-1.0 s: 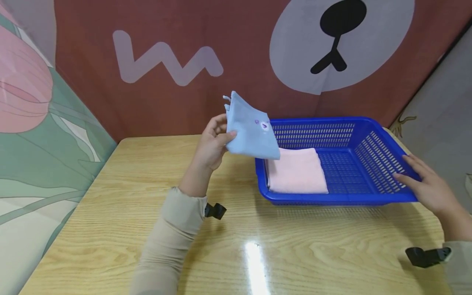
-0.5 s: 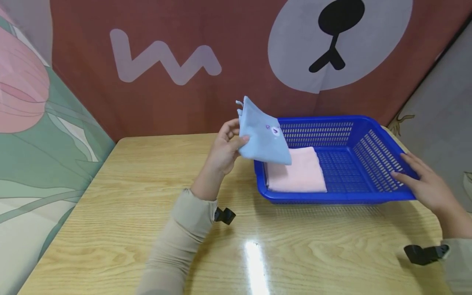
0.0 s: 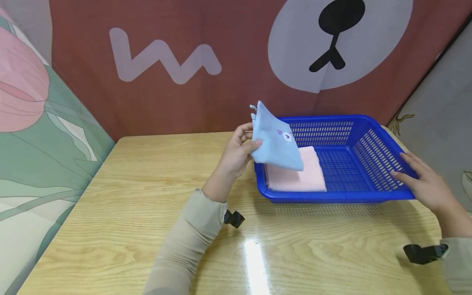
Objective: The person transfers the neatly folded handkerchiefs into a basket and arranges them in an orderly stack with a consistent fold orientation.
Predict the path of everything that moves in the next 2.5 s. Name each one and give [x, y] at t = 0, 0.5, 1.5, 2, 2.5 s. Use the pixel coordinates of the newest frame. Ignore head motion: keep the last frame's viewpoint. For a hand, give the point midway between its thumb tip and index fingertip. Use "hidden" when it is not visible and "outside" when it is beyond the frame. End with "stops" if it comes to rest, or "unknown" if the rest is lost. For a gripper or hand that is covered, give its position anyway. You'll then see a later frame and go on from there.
folded light blue handkerchief: [275, 143] [285, 149] [304, 153] [302, 160] [298, 163]
left hand: [260, 133] [273, 136] [297, 139] [291, 145] [280, 153]

